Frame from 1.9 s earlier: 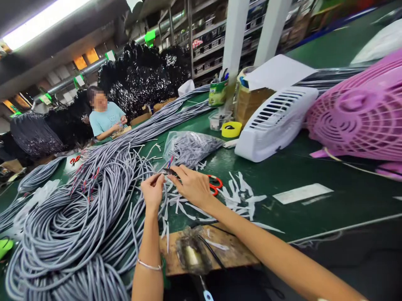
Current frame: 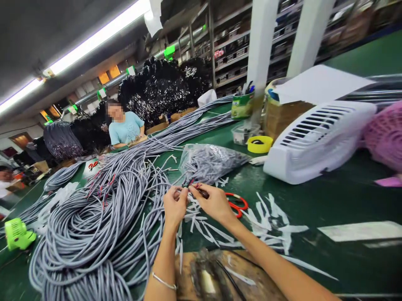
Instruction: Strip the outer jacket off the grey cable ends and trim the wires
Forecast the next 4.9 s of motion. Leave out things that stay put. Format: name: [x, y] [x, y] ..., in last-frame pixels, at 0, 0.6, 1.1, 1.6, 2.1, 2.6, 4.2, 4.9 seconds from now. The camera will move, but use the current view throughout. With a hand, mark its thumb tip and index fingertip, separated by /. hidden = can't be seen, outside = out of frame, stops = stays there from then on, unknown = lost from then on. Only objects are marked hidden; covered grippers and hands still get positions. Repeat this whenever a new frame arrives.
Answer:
grey cable with exposed coloured wires: [186, 187] [187, 187] [181, 188] [180, 191] [180, 192] [172, 188] [178, 188] [176, 190]
small black snips: [201, 191] [202, 191] [201, 188] [200, 188] [202, 187] [195, 206] [198, 205] [198, 205]
left hand: [187, 188]/[189, 192] [189, 188]/[190, 189] [184, 186]/[191, 191] [181, 186]/[186, 190] [181, 185]/[181, 194] [172, 182]/[172, 189] [180, 182]/[181, 188] [178, 180]/[181, 192]
right hand: [190, 187]/[189, 193] [187, 188]/[189, 194] [185, 189]/[191, 193] [185, 188]/[192, 193] [186, 187]/[192, 193] [193, 210]/[193, 209] [177, 153]/[180, 150] [179, 160]/[181, 157]

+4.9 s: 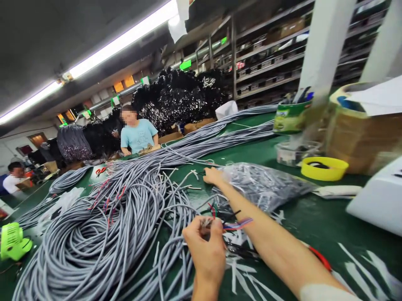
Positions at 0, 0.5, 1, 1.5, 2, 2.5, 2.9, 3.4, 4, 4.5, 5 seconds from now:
grey cable with exposed coloured wires: [207, 164] [207, 164] [207, 164] [207, 164] [209, 160] [211, 160] [206, 155] [205, 155] [196, 151] [198, 144] [202, 142]
right hand: [202, 176]/[205, 172] [201, 178]/[204, 175] [201, 178]/[203, 175] [202, 173]/[205, 170] [201, 163]/[205, 161] [202, 159]/[206, 158] [194, 159]/[196, 159] [193, 160]/[194, 160] [189, 155]/[184, 155] [187, 146]/[197, 145] [194, 144]/[200, 141]

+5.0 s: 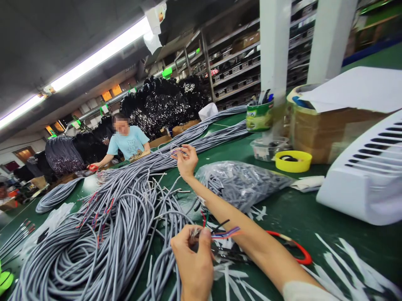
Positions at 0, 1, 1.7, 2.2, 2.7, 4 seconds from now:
grey cable with exposed coloured wires: [204, 234] [209, 227] [201, 223] [193, 225] [202, 232] [211, 237]
red-handled scissors: [290, 249] [290, 249] [275, 259] [264, 227] [252, 248] [255, 252]
grey cable with exposed coloured wires: [180, 150] [216, 172] hidden hidden hidden hidden
left hand: [207, 224]/[211, 242] [214, 234]/[213, 224] [205, 228]/[204, 221] [198, 227]/[198, 224] [207, 234]/[206, 231] [219, 245]/[215, 237]
right hand: [177, 151]/[182, 147] [229, 177]/[217, 173] [276, 248]/[271, 245] [242, 220]/[242, 217] [228, 240]/[237, 245] [232, 234]/[248, 252]

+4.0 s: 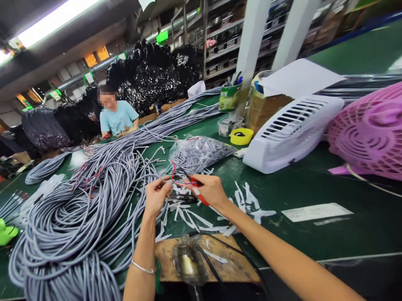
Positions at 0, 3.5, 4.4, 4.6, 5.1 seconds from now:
red-handled scissors: [195, 187] [195, 234] stops
left hand: [173, 182]/[173, 180] outside outside outside outside
right hand: [185, 180]/[192, 190] [167, 231]/[170, 227] outside/[153, 291] outside/[156, 299] outside/[163, 283]

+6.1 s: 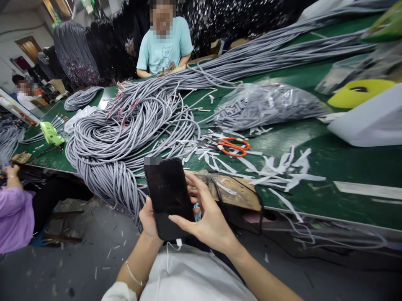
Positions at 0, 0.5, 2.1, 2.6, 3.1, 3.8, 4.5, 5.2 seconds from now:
right hand: [172, 210]/[182, 174] [168, 210]/[183, 173] [184, 232]/[173, 228] unknown

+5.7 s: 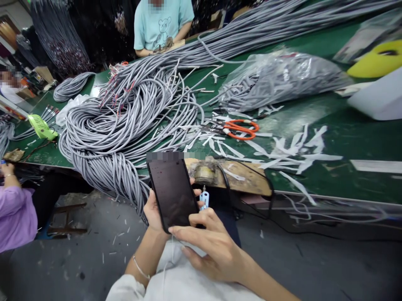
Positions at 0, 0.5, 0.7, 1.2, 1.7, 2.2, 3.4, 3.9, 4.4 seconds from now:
right hand: [186, 239]/[176, 235] [186, 237]/[177, 232] [196, 236]/[185, 232] [201, 225]/[190, 216] [196, 223]/[186, 214] [199, 220]/[188, 213] [203, 224]/[193, 223] [204, 220]/[194, 219] [204, 221]/[196, 222]

